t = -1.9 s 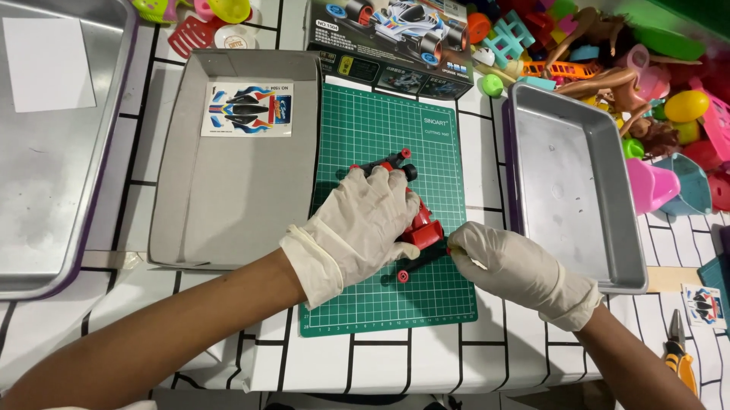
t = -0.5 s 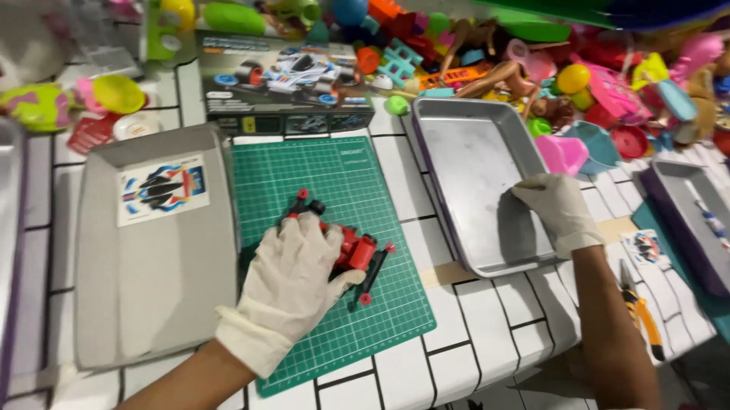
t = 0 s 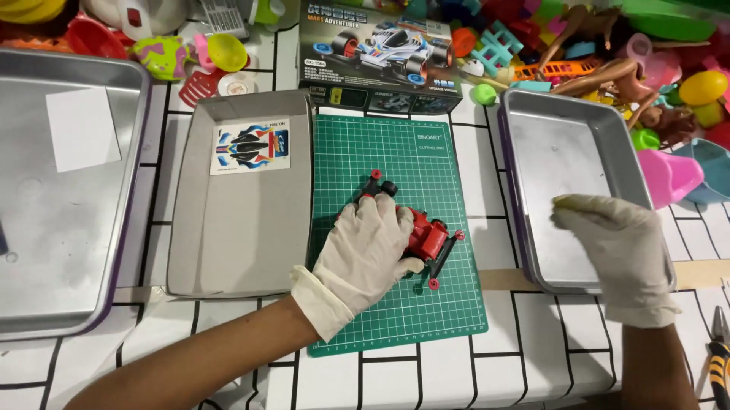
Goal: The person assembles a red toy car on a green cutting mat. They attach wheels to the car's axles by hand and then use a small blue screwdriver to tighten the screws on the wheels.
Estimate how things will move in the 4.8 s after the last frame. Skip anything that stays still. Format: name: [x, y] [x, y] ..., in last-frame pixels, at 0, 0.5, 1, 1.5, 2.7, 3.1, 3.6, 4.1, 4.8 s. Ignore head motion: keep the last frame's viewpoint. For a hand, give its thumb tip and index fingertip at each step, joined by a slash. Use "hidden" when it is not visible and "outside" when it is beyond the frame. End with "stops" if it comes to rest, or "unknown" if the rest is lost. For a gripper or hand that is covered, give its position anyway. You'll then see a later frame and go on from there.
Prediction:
left hand: [422, 267]/[393, 217] [406, 252]/[394, 208] [406, 251]/[396, 207] [402, 249]/[395, 208] [403, 248]/[397, 207] [404, 247]/[396, 206] [404, 244]/[397, 206] [400, 244]/[399, 206] [395, 238]/[397, 208]
right hand: [553, 221]/[557, 204] [437, 277]/[432, 268] [442, 278]/[432, 270] [434, 281]/[426, 277] stops

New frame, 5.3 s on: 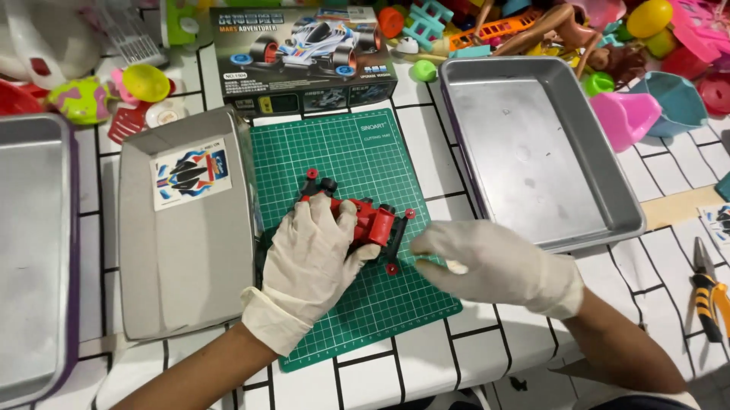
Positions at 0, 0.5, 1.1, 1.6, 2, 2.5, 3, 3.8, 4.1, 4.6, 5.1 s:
red toy car: [356, 220] [365, 213] [382, 278] [378, 287] [385, 289] [388, 282] stops
left hand: [378, 251]/[342, 206] [395, 240]/[350, 205] [386, 320]/[382, 254] [369, 338]/[379, 269] [379, 348]/[376, 262] [378, 299]/[382, 268] [378, 304]/[381, 269] [381, 313]/[381, 266] [382, 317]/[382, 266] stops
right hand: [423, 262]/[417, 259] [557, 147]/[554, 144] [553, 149]/[547, 145] [406, 215]/[402, 212] [401, 221]/[396, 220] [395, 219]/[392, 218] [399, 221]/[394, 222] [392, 222]/[389, 224] [392, 220]/[385, 216] [392, 222]/[391, 218] [395, 225]/[388, 217]

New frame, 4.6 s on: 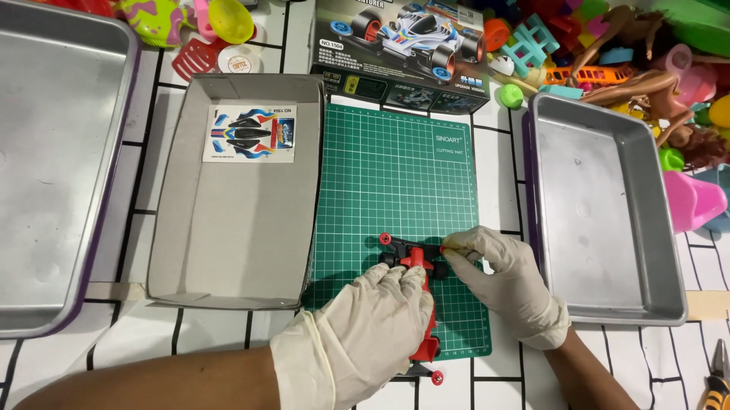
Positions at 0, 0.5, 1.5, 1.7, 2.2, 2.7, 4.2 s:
red toy car: [427, 310] [429, 309] [429, 309] [429, 308] [420, 312] [410, 314] [425, 301]
left hand: [408, 345]/[424, 293] [410, 349]/[424, 293] [405, 321]/[424, 289] [405, 331]/[427, 291] [394, 341]/[420, 293] [383, 363]/[430, 297] [406, 330]/[406, 292]
right hand: [449, 254]/[451, 251] [451, 258]/[448, 249] [448, 257]/[447, 247] [451, 254]/[446, 249] [450, 255]/[449, 254] [640, 205]/[629, 208] [476, 273]/[464, 261]

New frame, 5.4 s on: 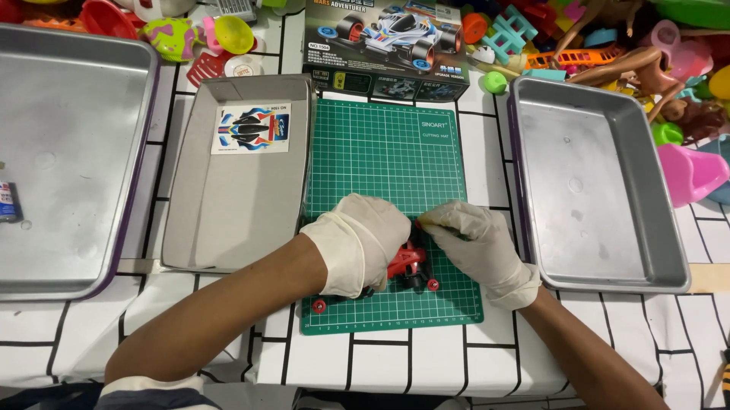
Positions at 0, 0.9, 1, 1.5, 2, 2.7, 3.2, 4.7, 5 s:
right hand: [422, 225]/[420, 220] [428, 225]/[422, 222] [429, 227]/[422, 222] [429, 227]/[422, 221] [423, 228]/[415, 220] [425, 223]/[416, 218] [420, 224]/[421, 224] [421, 225]/[412, 218] [433, 222]/[425, 204]

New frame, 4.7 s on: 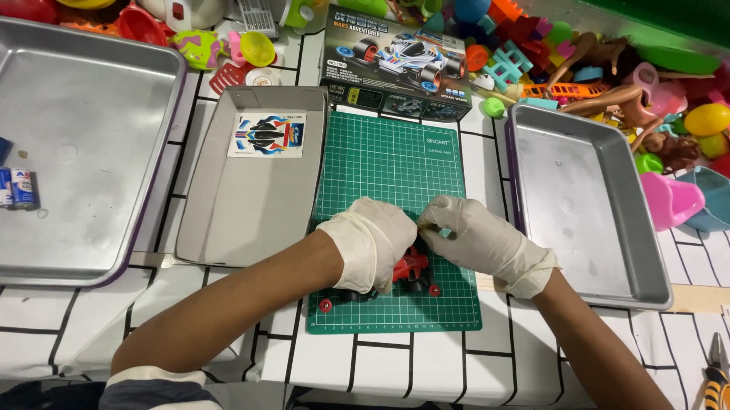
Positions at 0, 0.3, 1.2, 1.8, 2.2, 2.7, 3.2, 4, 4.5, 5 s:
red toy car: [404, 269] [404, 268] [416, 264] [416, 264] [416, 264] [417, 263] [418, 263] [412, 264] [415, 269] [420, 276]
small blue screwdriver: [3, 150] [3, 150] outside [476, 249] [556, 254] [515, 258] [508, 265] [502, 269] [520, 258] [502, 205]
left hand: [380, 288]/[389, 254] [388, 288]/[390, 256] outside [430, 254]/[434, 240] [457, 249]/[453, 221] [414, 282]/[408, 237] [413, 281]/[408, 245] [410, 281]/[405, 245] [410, 289]/[404, 251] [413, 297]/[399, 244]
right hand: [425, 234]/[417, 227] [438, 231]/[430, 214] [469, 239]/[468, 222] [504, 273]/[523, 217] [540, 254]/[549, 227] [490, 279]/[526, 236] [491, 276]/[515, 244] [486, 282]/[509, 249] [502, 272]/[529, 241] [488, 223]/[530, 181]

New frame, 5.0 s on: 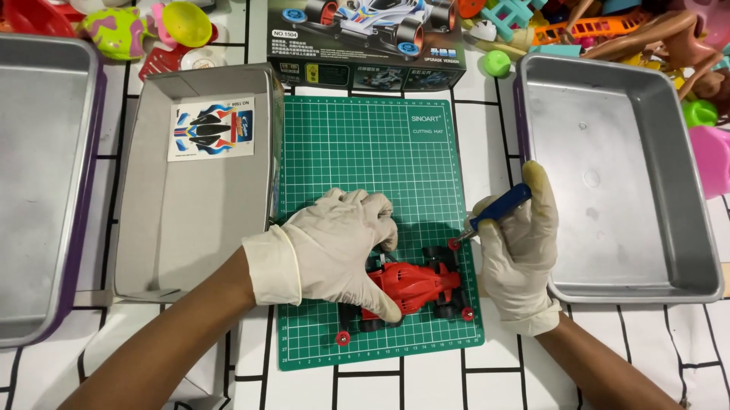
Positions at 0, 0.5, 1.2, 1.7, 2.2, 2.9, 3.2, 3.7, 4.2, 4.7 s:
red toy car: [408, 287] [410, 287] [410, 288] [408, 283] [408, 283] [408, 283] [408, 283] [408, 283] [408, 283] [427, 268]
small blue screwdriver: [500, 208] [502, 219] [497, 232] [460, 228] [357, 241] [350, 319] [359, 326] [478, 240] outside [32, 260]
left hand: [393, 325]/[382, 251] [395, 324]/[377, 251] [392, 327]/[375, 258] [360, 251]/[367, 216] [312, 233]/[329, 216] [308, 234]/[328, 217] [310, 235]/[331, 216] [402, 262]/[393, 244] [18, 278]/[35, 281] [89, 286]/[53, 270]
right hand: [486, 223]/[537, 170] [486, 231]/[539, 193] [483, 236]/[528, 212] [436, 245]/[483, 176] [350, 257]/[359, 208] [342, 336]/[335, 284] [349, 345]/[342, 292] [443, 258]/[505, 222] [442, 340]/[432, 241] [446, 296]/[428, 248]

